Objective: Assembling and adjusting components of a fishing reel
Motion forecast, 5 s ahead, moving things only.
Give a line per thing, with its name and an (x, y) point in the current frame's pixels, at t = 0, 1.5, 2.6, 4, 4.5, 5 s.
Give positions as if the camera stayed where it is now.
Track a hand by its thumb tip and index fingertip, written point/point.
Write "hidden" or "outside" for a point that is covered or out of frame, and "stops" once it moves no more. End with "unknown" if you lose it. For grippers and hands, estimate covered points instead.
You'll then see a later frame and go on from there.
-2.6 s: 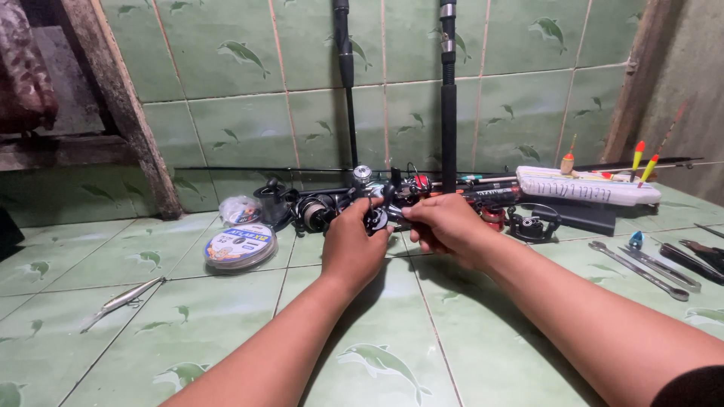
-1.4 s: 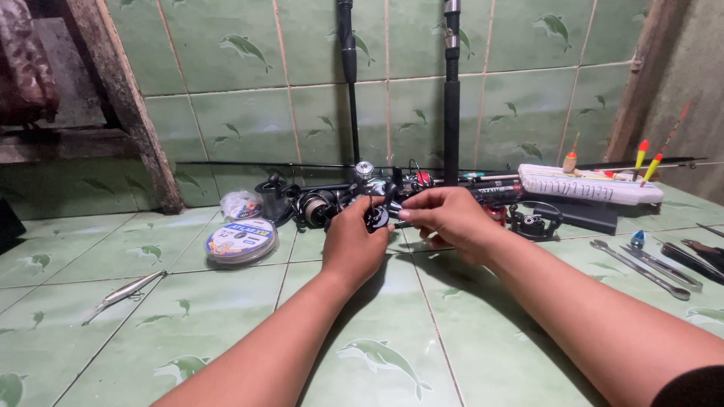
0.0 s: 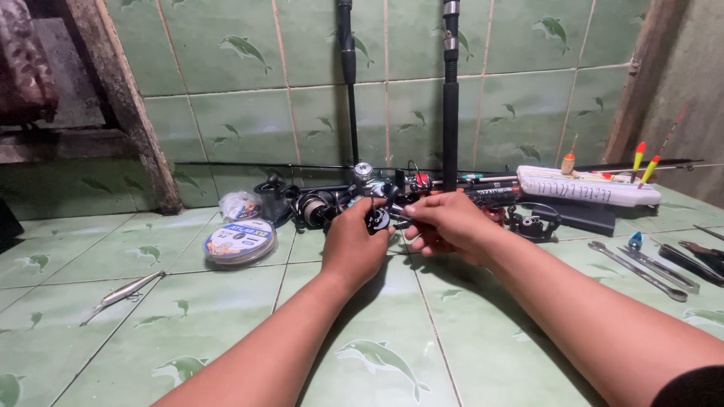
black-handled screwdriver: (402, 211) (427, 252) stops
left hand: (389, 233)/(385, 204) (394, 236)/(392, 207) (391, 208)/(397, 208) (566, 166)/(567, 163) (565, 175)/(564, 177) (562, 189)/(555, 192)
right hand: (409, 209)/(407, 213) (402, 219)/(399, 221) (406, 213)/(403, 198) (576, 173)/(578, 169) (569, 184)/(575, 179) (570, 193)/(573, 187)

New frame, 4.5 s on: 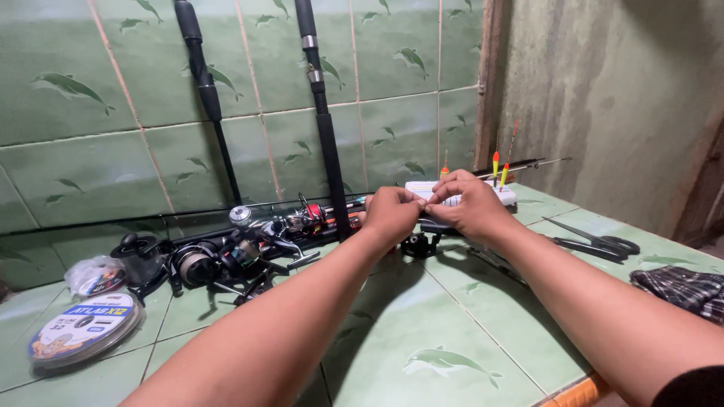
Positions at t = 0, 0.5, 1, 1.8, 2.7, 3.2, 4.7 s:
black fishing reel body: hidden hidden hidden hidden (251, 292) (255, 305) (258, 313)
left hand: (421, 203)/(422, 204) (422, 217)/(418, 219) (417, 227)/(414, 229) (339, 210)/(341, 212) (247, 316)/(234, 314) (270, 327)/(236, 305) (246, 304)/(251, 273)
right hand: (427, 211)/(431, 205) (431, 218)/(433, 212) (432, 231)/(431, 227) (378, 206)/(376, 200) (304, 307)/(305, 302) (305, 287)/(306, 278) (307, 305)/(298, 295)

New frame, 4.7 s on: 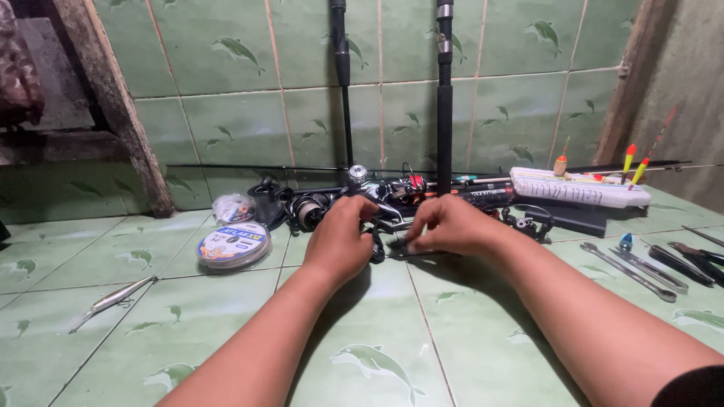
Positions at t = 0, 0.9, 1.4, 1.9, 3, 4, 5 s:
black fishing reel body: (376, 248) (370, 246) (370, 251) (373, 260) (384, 259) (382, 262) (383, 265)
left hand: (367, 238)/(373, 213) (372, 258)/(360, 238) (370, 263)/(362, 242) (369, 272)/(365, 250) (370, 274)/(382, 246) (374, 263)/(372, 263) (375, 266)/(372, 258)
right hand: (416, 251)/(410, 241) (407, 265)/(404, 244) (405, 236)/(402, 229) (406, 261)/(406, 249) (414, 222)/(412, 218) (394, 261)/(389, 254) (391, 256)/(389, 254)

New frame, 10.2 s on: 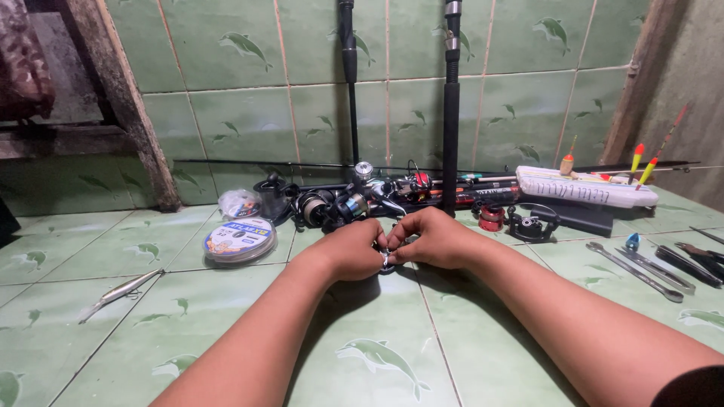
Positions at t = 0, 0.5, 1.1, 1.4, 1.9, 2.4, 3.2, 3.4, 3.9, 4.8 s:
small metal reel bearing: hidden hidden (385, 253) (389, 247) (393, 223) (395, 205) hidden hidden hidden hidden
left hand: (379, 258)/(382, 252) (375, 257)/(381, 253) (378, 259)/(381, 249) (378, 252)/(381, 246) (383, 226)/(389, 220) (387, 204)/(386, 200) (505, 188)/(504, 189) (520, 207)/(523, 209) (541, 229)/(549, 226) (546, 230)/(552, 224)
right hand: (396, 262)/(392, 251) (396, 263)/(392, 252) (394, 263)/(390, 253) (394, 256)/(389, 249) (401, 221)/(397, 223) (407, 213)/(405, 212) (542, 177)/(540, 182) (566, 190)/(569, 193) (562, 208)/(559, 209) (566, 204)/(561, 207)

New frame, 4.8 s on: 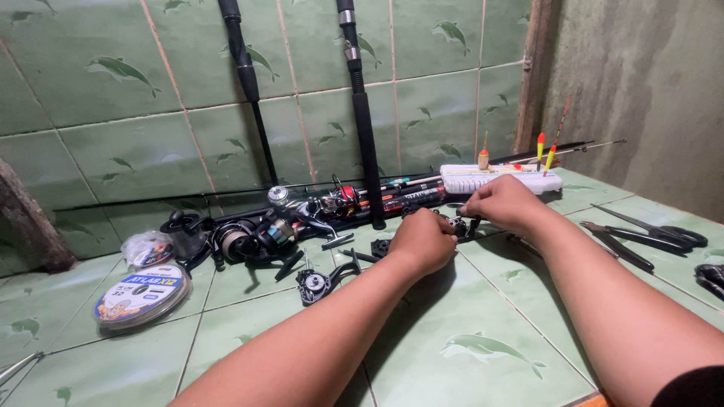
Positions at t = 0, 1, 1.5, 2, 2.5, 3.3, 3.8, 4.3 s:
black fishing reel body: (316, 286) (316, 286) (316, 286) (309, 304) (302, 310) stops
round silver reel gear: (315, 283) (315, 283) (315, 283) (308, 295) (303, 276) (306, 236) (312, 234) hidden
left hand: (449, 240)/(455, 232) (303, 252)/(310, 242) (283, 301)/(291, 293) (274, 307)/(284, 300) (270, 304)/(280, 299) (279, 253)/(280, 243) (286, 250)/(288, 244) (332, 249)/(336, 244)
right hand: (466, 209)/(463, 213) (432, 198)/(426, 188) (330, 268)/(326, 267) (307, 306)/(300, 299) (302, 281)/(299, 278) (305, 244)/(305, 235) (315, 237)/(315, 239) (374, 223)/(377, 225)

